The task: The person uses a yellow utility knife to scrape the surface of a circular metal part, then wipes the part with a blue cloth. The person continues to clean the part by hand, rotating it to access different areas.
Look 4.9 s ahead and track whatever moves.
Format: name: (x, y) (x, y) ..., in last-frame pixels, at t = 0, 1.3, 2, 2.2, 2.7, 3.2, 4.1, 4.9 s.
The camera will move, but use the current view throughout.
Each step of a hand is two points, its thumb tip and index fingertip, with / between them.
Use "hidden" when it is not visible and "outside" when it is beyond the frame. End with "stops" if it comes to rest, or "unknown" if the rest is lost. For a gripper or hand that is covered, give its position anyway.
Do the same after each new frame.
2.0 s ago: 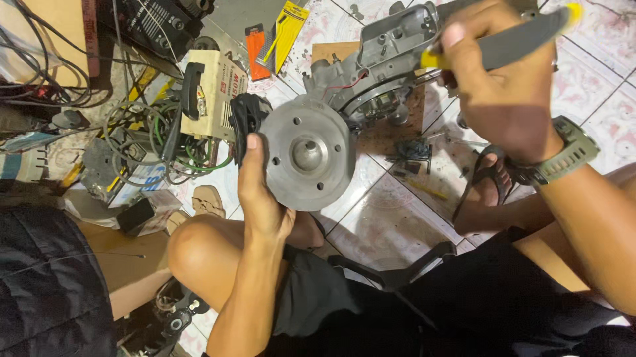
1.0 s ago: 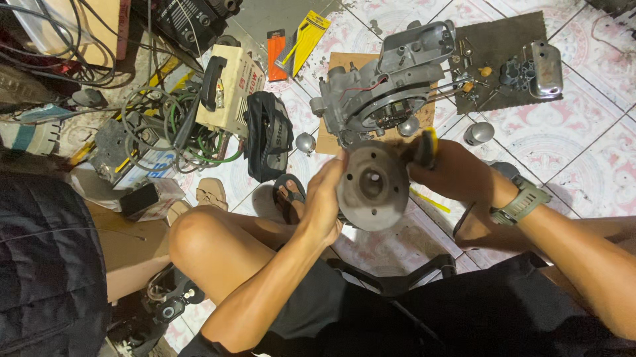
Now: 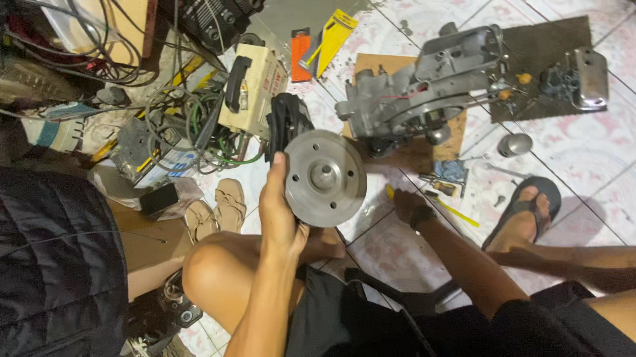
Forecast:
circular metal part (finned cylinder head): (324, 178) (347, 193) (345, 171) (340, 171) (340, 166) (342, 167) (329, 172) (349, 171)
yellow and grey utility knife: (393, 193) hidden (381, 186) stops
small flattened metallic tube: hidden (361, 50) (413, 133) (426, 129) (410, 142) hidden hidden (417, 154)
left hand: (280, 157)/(302, 159) (288, 197)/(308, 173) (293, 157)/(315, 148) (286, 157)/(310, 142) (284, 152)/(311, 133) (281, 155)/(312, 133) (286, 154)/(305, 154) (302, 149)/(325, 146)
right hand: (392, 208)/(394, 198) (353, 59)/(360, 51) (405, 145)/(413, 132) (422, 140)/(423, 133) (408, 164)/(407, 140) (432, 155)/(410, 152) (383, 185)/(393, 176) (420, 169)/(412, 149)

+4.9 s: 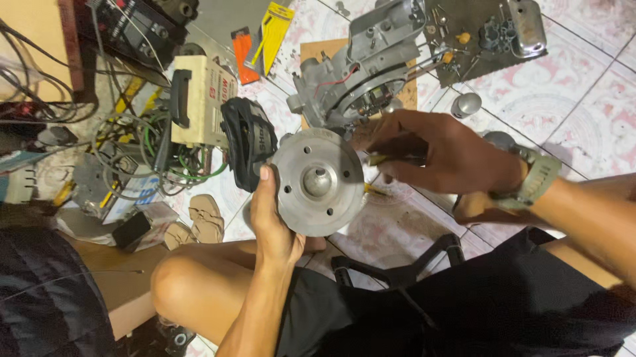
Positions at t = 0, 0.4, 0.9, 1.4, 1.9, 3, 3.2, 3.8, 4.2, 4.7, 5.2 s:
circular metal part (finned cylinder head): (317, 181) (327, 182) (326, 182) (326, 182) (330, 184) (314, 173) (315, 174) (305, 168) (308, 166) (304, 172) (305, 170)
blue cloth: (412, 142) (412, 142) (412, 142) (412, 142) (412, 142) hidden hidden (390, 126) (403, 133) (318, 173) (315, 173)
small flattened metallic tube: (378, 159) (342, 179) (334, 185) (334, 187) (341, 186) (380, 188) (380, 188) (380, 188) (380, 188) hidden hidden
left hand: (265, 167)/(290, 159) (272, 178)/(303, 151) (281, 182)/(291, 149) (288, 188)/(291, 149) (306, 182)/(299, 149) (266, 162)/(281, 148) (267, 162)/(282, 147) (254, 164)/(272, 145) (247, 166)/(263, 138) (245, 185)/(265, 138) (257, 185)/(265, 137)
right hand: (384, 173)/(374, 154) (353, 188)/(354, 184) (340, 187)/(346, 188) (356, 178)/(347, 188) (367, 209)/(351, 201) (394, 148)/(395, 146) (395, 139)/(399, 139) (396, 105)/(388, 107) (397, 110)/(390, 97) (331, 191)/(328, 178) (348, 204)/(314, 188)

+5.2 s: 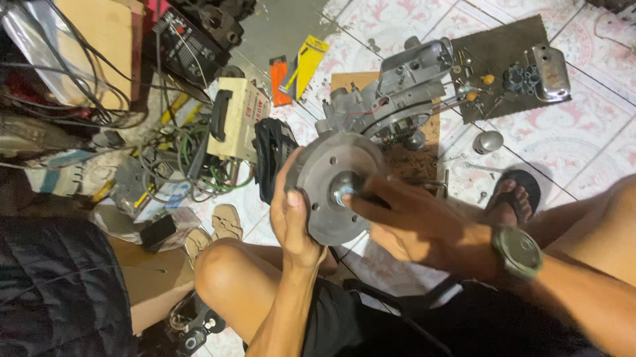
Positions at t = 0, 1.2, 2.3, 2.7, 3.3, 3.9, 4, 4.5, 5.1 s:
circular metal part (finned cylinder head): (336, 188) (334, 182) (332, 183) (336, 180) (338, 181) (341, 180) (344, 184) (343, 174) (345, 175)
blue cloth: (344, 192) (343, 188) (348, 185) (362, 231) (356, 202) (383, 239) (358, 244) (355, 184) (355, 182)
left hand: (295, 197)/(302, 156) (300, 199)/(295, 155) (292, 205)/(289, 154) (306, 196)/(297, 155) (325, 201)/(303, 152) (314, 203)/(299, 153) (312, 196)/(304, 152) (308, 192)/(301, 146) (304, 196)/(305, 150)
right hand: (371, 224)/(343, 205) (366, 216)/(340, 198) (372, 210)/(342, 194) (377, 210)/(345, 193) (370, 216)/(349, 201) (375, 215)/(351, 203) (376, 209)/(360, 199) (372, 215)/(349, 200) (379, 217)/(353, 200)

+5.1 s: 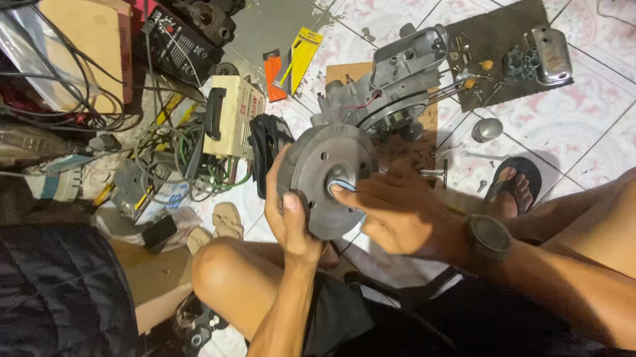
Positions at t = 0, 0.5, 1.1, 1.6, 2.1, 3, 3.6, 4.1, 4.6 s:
circular metal part (finned cylinder head): (330, 181) (334, 189) (338, 191) (333, 189) (330, 184) (339, 186) (341, 189) (336, 183) (342, 198)
blue cloth: (344, 186) (345, 193) (349, 193) (350, 206) (366, 248) (353, 203) (375, 250) (360, 179) (355, 196)
left hand: (288, 205)/(290, 158) (288, 199)/(295, 157) (294, 204)/(299, 157) (313, 215)/(294, 161) (322, 217)/(291, 163) (313, 197)/(304, 155) (299, 191)/(312, 154) (282, 193)/(313, 159) (272, 187)/(338, 176)
right hand: (368, 221)/(341, 205) (367, 220)/(343, 207) (369, 217)/(343, 204) (370, 221)/(343, 208) (369, 212)/(343, 201) (370, 212)/(348, 211) (378, 212)/(357, 199) (349, 263)/(345, 188) (377, 214)/(360, 205)

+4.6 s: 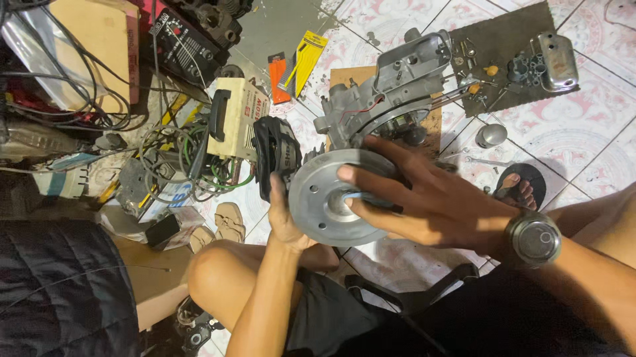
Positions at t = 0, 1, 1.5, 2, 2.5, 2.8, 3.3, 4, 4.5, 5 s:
circular metal part (finned cylinder head): (341, 197) (338, 182) (342, 177) (329, 176) (340, 180) (342, 177) (343, 184) (343, 184) (341, 189) (348, 187)
blue cloth: (353, 196) (361, 169) (352, 171) (342, 186) (352, 186) (355, 183) (361, 200) (356, 192) (356, 197) (365, 199)
left hand: (271, 186)/(338, 175) (278, 192)/(334, 162) (293, 194)/(334, 164) (289, 209)/(313, 166) (308, 206)/(325, 169) (324, 218)/(326, 161) (341, 243)/(322, 158) (310, 207)/(329, 169) (311, 222)/(334, 180) (322, 226)/(332, 175)
right hand: (376, 215)/(357, 206) (376, 188)/(374, 189) (364, 212)/(353, 187) (361, 204)/(344, 194) (358, 196)/(359, 197) (358, 194)/(353, 200) (358, 201)/(350, 206) (362, 202)/(359, 206) (361, 206)/(358, 215) (365, 202)/(362, 210)

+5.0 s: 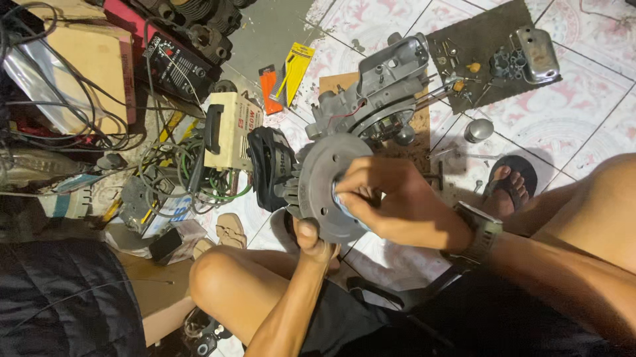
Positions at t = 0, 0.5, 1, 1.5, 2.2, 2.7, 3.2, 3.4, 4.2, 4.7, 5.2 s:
circular metal part (finned cylinder head): (332, 188) (336, 197) (333, 198) (330, 190) (322, 193) (336, 190) (344, 200) (342, 196) (331, 187) (317, 180) (317, 179)
blue cloth: (341, 197) (343, 205) (336, 206) (341, 197) (340, 180) (343, 188) (381, 212) (355, 192) (337, 180) (325, 174) (322, 177)
left hand: (308, 227)/(316, 178) (293, 220)/(322, 181) (285, 217)/(321, 181) (284, 212)/(317, 173) (256, 210)/(307, 172) (282, 206)/(331, 173) (289, 205)/(344, 182) (289, 202)/(339, 177) (282, 199)/(331, 170) (271, 208)/(313, 170) (273, 213)/(307, 170)
right hand: (341, 200)/(338, 207) (342, 207)/(344, 215) (343, 202)/(343, 214) (338, 197)/(337, 205) (347, 193)/(348, 186) (343, 200)/(359, 154) (347, 207)/(345, 154) (345, 204)/(346, 142) (345, 187)/(344, 188) (338, 227)/(324, 184) (323, 240)/(319, 181)

